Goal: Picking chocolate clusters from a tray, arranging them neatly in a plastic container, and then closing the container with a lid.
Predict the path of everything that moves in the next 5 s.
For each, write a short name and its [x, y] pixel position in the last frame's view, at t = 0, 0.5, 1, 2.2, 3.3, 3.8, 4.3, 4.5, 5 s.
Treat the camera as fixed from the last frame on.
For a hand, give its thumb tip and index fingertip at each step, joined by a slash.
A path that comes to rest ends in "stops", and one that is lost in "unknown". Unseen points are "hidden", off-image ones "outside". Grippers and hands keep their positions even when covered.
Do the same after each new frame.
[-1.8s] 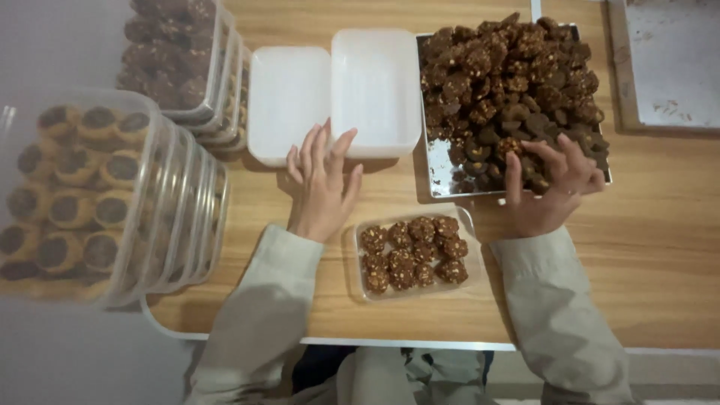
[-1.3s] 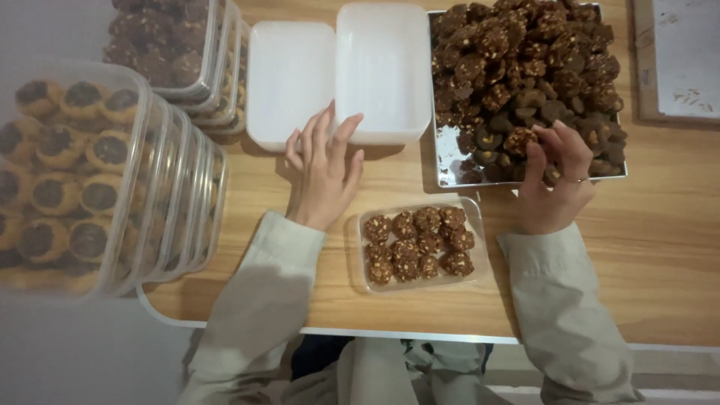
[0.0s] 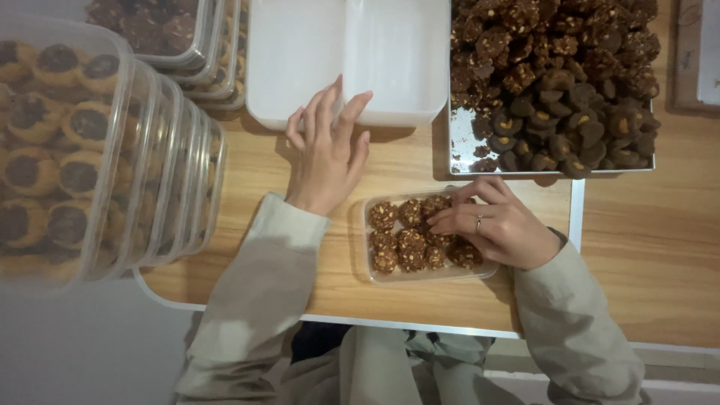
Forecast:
right hand: [448, 225]/[437, 229] [458, 215]/[448, 210] [454, 220]/[446, 218] [454, 216]/[446, 207] [529, 142]/[525, 138] [505, 110]/[500, 107] [531, 93]/[538, 86] [517, 97]/[540, 82] [514, 97]/[538, 100]

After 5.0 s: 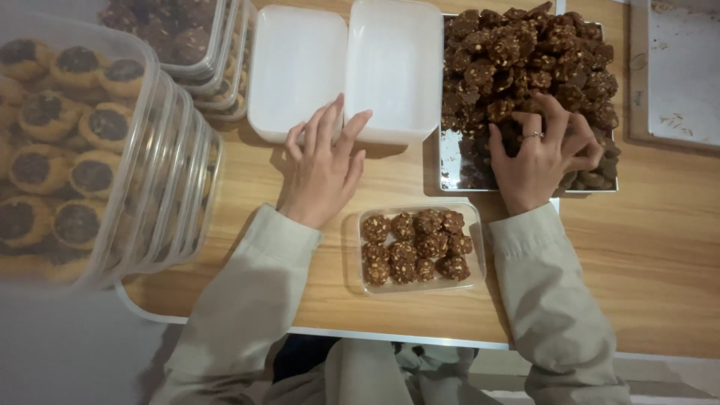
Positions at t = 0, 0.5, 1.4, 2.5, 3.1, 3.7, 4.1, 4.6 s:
nutty chocolate cluster: [501, 109] [496, 118] [505, 120] [511, 145] [523, 151] [514, 160] [510, 182] [436, 267]
right hand: [496, 122]/[518, 125] [490, 130]/[510, 118] [506, 124]/[511, 106] [500, 153]/[533, 127] [541, 162]/[517, 134] [533, 172]/[512, 144] [526, 197]/[502, 161] [435, 287]/[428, 256]

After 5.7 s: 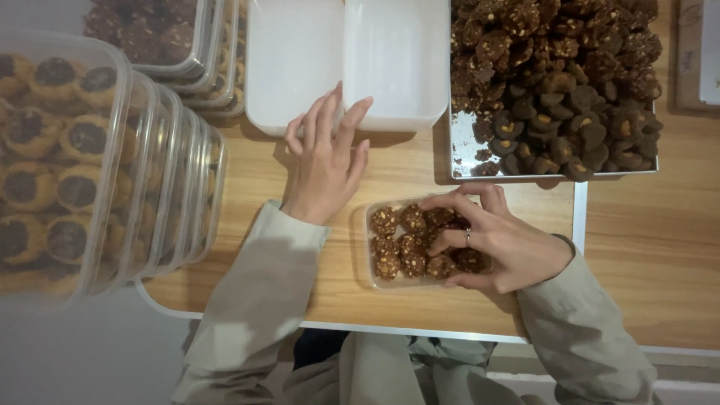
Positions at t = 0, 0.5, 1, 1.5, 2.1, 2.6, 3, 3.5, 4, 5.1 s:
right hand: [448, 284]/[437, 255] [443, 274]/[442, 256] [446, 251]/[442, 225] [534, 138]/[536, 130] [502, 118]/[507, 118] [533, 105]/[501, 94] [508, 89]/[501, 105] [509, 91]/[501, 93] [507, 88]/[507, 94] [508, 106]/[508, 79]

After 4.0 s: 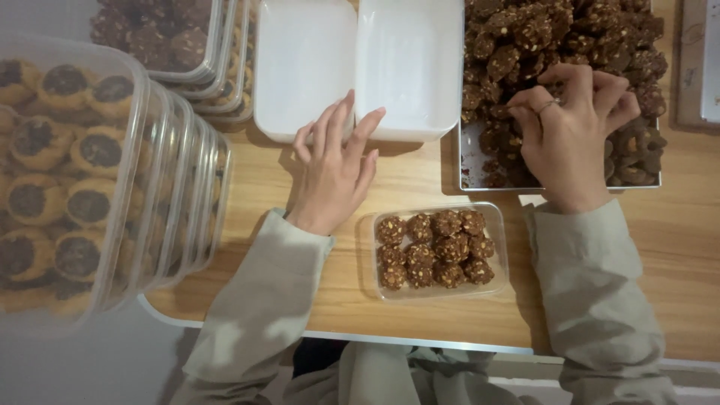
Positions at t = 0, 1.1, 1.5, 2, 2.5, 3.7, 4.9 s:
nutty chocolate cluster: hidden [510, 109] [510, 109] [510, 109] [511, 111] [527, 140] [535, 158]
right hand: [518, 101]/[519, 107] [518, 118]/[518, 92] [518, 124]/[530, 95] [516, 126]/[535, 107] [520, 121]/[523, 98] [508, 143]/[546, 134] [532, 175]/[540, 144]

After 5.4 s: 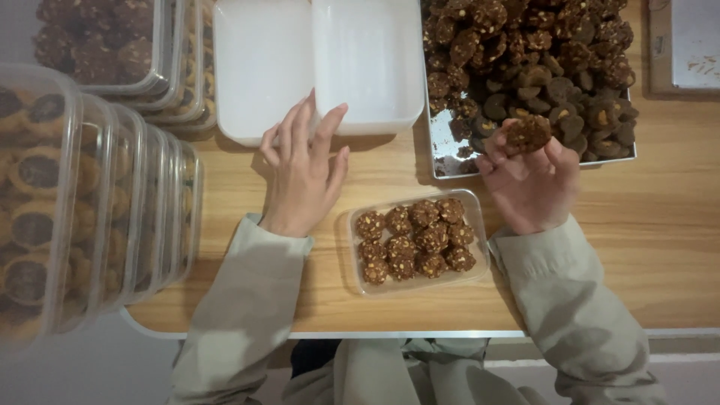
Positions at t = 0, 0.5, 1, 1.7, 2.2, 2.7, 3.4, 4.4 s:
nutty chocolate cluster: [528, 133] [522, 137] [469, 172] [403, 216] stops
right hand: [549, 144]/[513, 131] [542, 147]/[504, 129] [483, 185]/[467, 155] [405, 228]/[400, 201] [399, 227]/[393, 207] [399, 224]/[391, 206] [402, 224]/[392, 203] [399, 228]/[397, 201]

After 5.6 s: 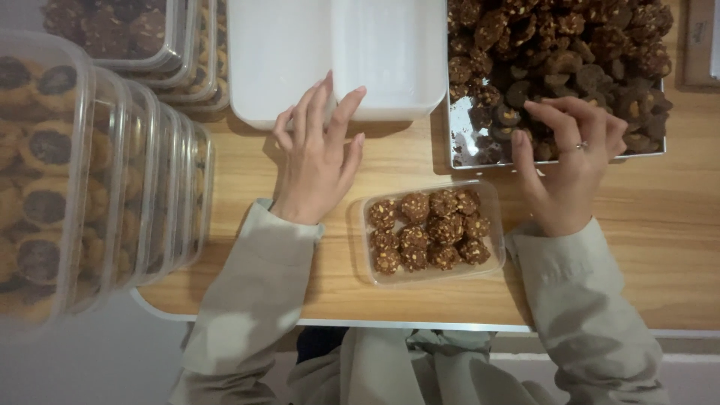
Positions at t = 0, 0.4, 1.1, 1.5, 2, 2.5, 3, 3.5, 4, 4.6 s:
nutty chocolate cluster: hidden hidden hidden hidden [617, 74] [559, 104] [543, 119] [531, 134] [529, 141] [532, 148]
right hand: [522, 125]/[531, 108] [589, 98]/[607, 78] [574, 79]/[594, 48] [579, 77]/[589, 60] [603, 85]/[614, 77] [547, 127]/[583, 115] [529, 139]/[564, 109] [513, 151]/[554, 120] [511, 155]/[551, 125] [518, 165]/[555, 138]

